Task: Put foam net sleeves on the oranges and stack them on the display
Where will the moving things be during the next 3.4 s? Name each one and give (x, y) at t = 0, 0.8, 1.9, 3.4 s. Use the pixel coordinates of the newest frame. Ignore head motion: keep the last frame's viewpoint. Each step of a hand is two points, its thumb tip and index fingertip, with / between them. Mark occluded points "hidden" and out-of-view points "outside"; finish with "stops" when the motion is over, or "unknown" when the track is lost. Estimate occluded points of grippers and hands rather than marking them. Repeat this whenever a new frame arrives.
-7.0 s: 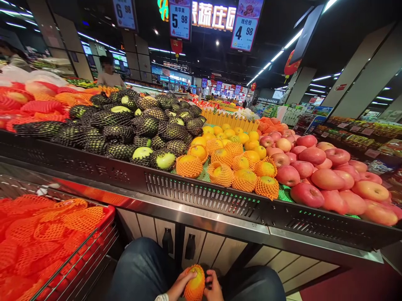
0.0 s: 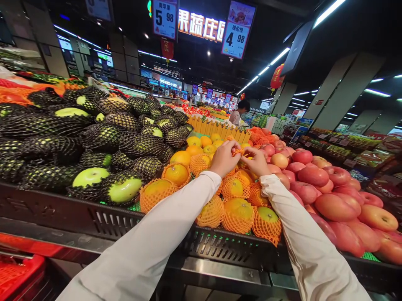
orange in orange foam net sleeve: hidden (248, 151) (250, 173) hidden
left hand: (236, 153)/(237, 151) (235, 166)/(246, 165) (239, 170)/(244, 168) (241, 155)/(243, 145)

